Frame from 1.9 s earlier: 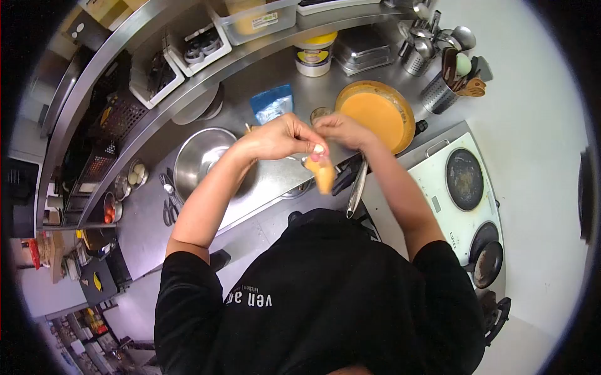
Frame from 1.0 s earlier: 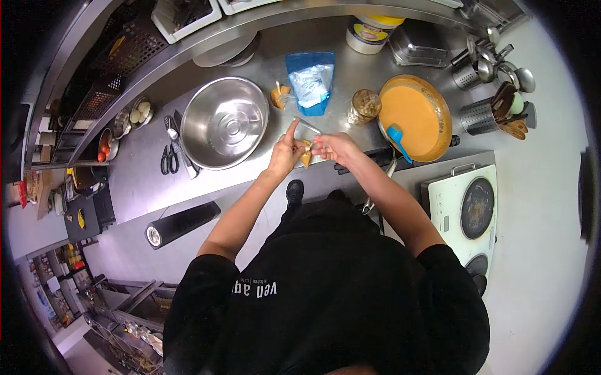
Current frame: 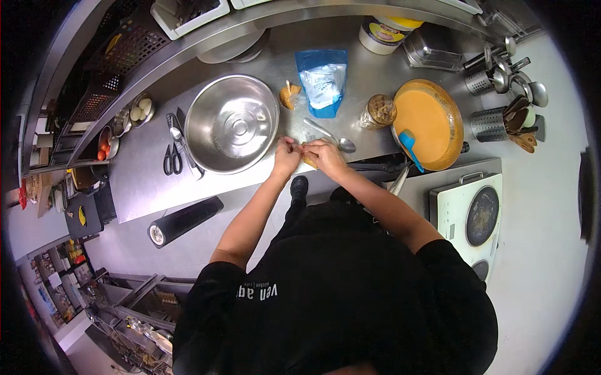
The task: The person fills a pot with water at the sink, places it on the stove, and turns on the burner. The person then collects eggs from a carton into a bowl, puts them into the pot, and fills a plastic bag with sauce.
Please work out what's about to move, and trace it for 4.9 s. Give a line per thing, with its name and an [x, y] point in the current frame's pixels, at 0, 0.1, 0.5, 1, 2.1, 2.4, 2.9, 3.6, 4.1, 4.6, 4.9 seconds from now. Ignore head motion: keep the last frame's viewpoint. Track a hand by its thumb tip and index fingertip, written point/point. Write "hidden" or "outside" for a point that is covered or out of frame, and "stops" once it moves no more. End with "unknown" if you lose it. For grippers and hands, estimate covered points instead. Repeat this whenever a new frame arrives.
small plastic bag of orange sauce: [308, 159] [308, 161] [304, 158] [309, 160] [297, 108] stops
dark long-handled pot: hidden hidden hidden hidden hidden hidden hidden hidden [264, 147] [257, 128] [264, 147]
left hand: [299, 147]/[292, 141] [300, 148]/[294, 142] [298, 154]/[296, 145] [301, 153]/[300, 148] [330, 176]/[336, 155] [338, 235]/[348, 223] [299, 277]/[303, 271] [251, 165]/[242, 150] [284, 169]/[281, 158] [270, 132]/[264, 129] [260, 157]/[256, 160]
right hand: [306, 155]/[304, 149] [306, 158]/[303, 152] [306, 160]/[306, 156] [308, 161]/[310, 157] [333, 342]/[332, 340] outside [295, 282]/[297, 275] [270, 246]/[271, 244] [277, 222]/[278, 218] [268, 206]/[269, 204] [280, 175]/[282, 172]

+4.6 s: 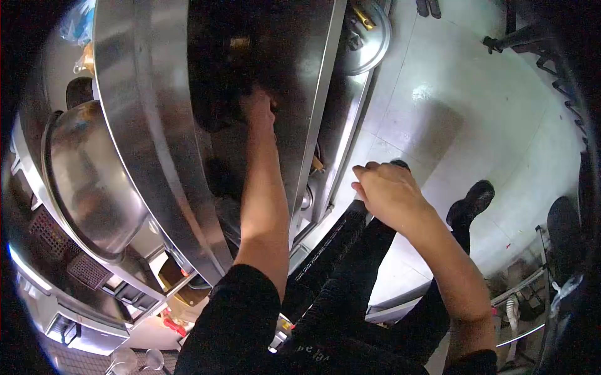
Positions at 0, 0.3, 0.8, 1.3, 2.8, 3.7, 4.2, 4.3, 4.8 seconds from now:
steel saucepan with black handle: [239, 45] [239, 45] [271, 23] [451, 129] hidden hidden hidden hidden hidden
dark long-handled pot: [218, 103] [233, 110] [231, 83] hidden hidden hidden hidden hidden hidden
left hand: [257, 81]/[255, 89] [273, 122]/[277, 131] [246, 101]/[259, 105] [261, 91]/[246, 96] unknown
right hand: [359, 188]/[362, 180] [313, 109]/[317, 99] [296, 57]/[297, 46] [405, 195]/[423, 187] unknown

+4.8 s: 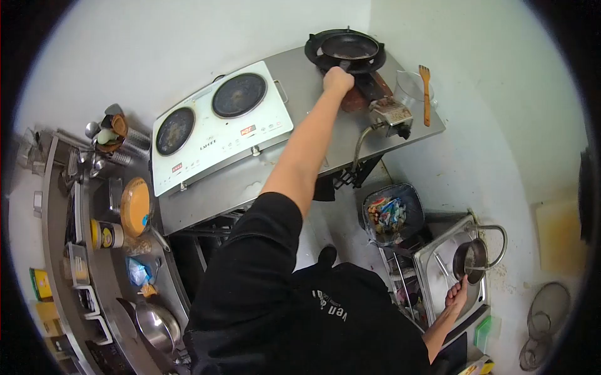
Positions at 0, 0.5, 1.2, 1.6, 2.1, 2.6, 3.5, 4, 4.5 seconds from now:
steel saucepan with black handle: [470, 262] [470, 262] [470, 264] [470, 262] [471, 265] [470, 266] [473, 271] [466, 274] [461, 271]
gooseneck sink faucet: [504, 234] [504, 234] [504, 234] [504, 234] [504, 234] [504, 234] [504, 234] [493, 231] [488, 227]
left hand: [352, 75]/[339, 76] [302, 136]/[292, 125] [283, 147]/[272, 132] [253, 148]/[260, 150] [248, 151]/[260, 150] [259, 152]/[254, 155] [432, 219]/[438, 215] [479, 239]/[478, 238] [474, 239]/[473, 237]
right hand: [468, 277]/[463, 282] [468, 278]/[463, 282] [468, 277]/[462, 281] [469, 275]/[463, 281] [468, 279]/[463, 283] [466, 280]/[462, 286] [465, 286]/[462, 292] [454, 293]/[450, 298] [452, 290]/[446, 294]

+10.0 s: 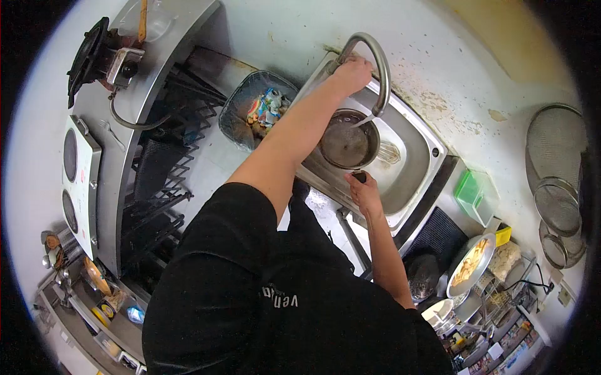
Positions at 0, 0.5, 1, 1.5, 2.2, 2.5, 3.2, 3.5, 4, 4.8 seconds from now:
steel saucepan with black handle: [349, 140] [348, 139] [350, 139] [350, 139] [353, 137] [356, 134] [222, 141] [84, 177] [48, 186] hidden
left hand: [361, 76]/[360, 71] [361, 77]/[359, 72] [362, 77]/[360, 73] [362, 76]/[360, 71] [368, 73]/[367, 70] [369, 69]/[366, 63] [146, 213]/[145, 210] [100, 359]/[94, 352] [84, 340]/[73, 327] [105, 360]/[104, 355]
right hand: [347, 175]/[352, 177] [346, 175]/[351, 177] [348, 174]/[352, 177] [349, 173]/[353, 178] [352, 171]/[355, 175] [354, 172]/[358, 175] [249, 185]/[260, 184] [103, 197]/[111, 192] [56, 183]/[58, 179] [100, 296]/[97, 287]

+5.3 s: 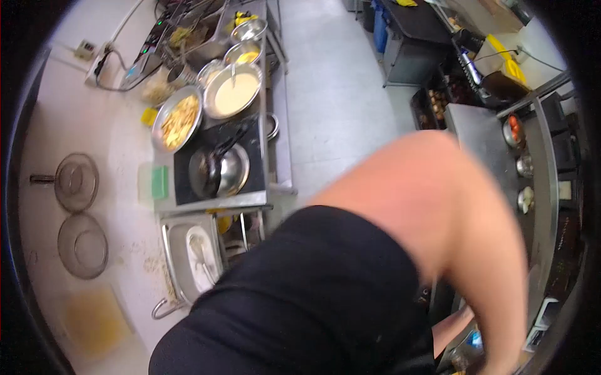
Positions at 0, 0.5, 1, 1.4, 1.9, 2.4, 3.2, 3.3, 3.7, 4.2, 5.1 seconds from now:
small steel mixing bowl: [249, 30] [249, 30] [249, 30] [249, 30] [272, 25] [313, 29] [296, 45] [292, 46] [290, 48] [287, 53] [286, 56]
empty cardboard egg tray: hidden hidden hidden hidden hidden [261, 49] [241, 81] [241, 80] [242, 78] stops
left hand: [466, 334]/[471, 329] [309, 86]/[309, 86] [296, 3]/[296, 5] [270, 17]/[271, 23] [286, 25]/[286, 32] [318, 22]/[323, 30] [301, 39]/[305, 47] [297, 40]/[302, 48] [295, 43]/[300, 51] [292, 49]/[298, 56] [290, 52]/[295, 59]
right hand: [491, 260]/[483, 273] [428, 59]/[436, 65] outside outside/[294, 0] [293, 2]/[293, 8] [301, 33]/[301, 34] [257, 71]/[256, 70] stops

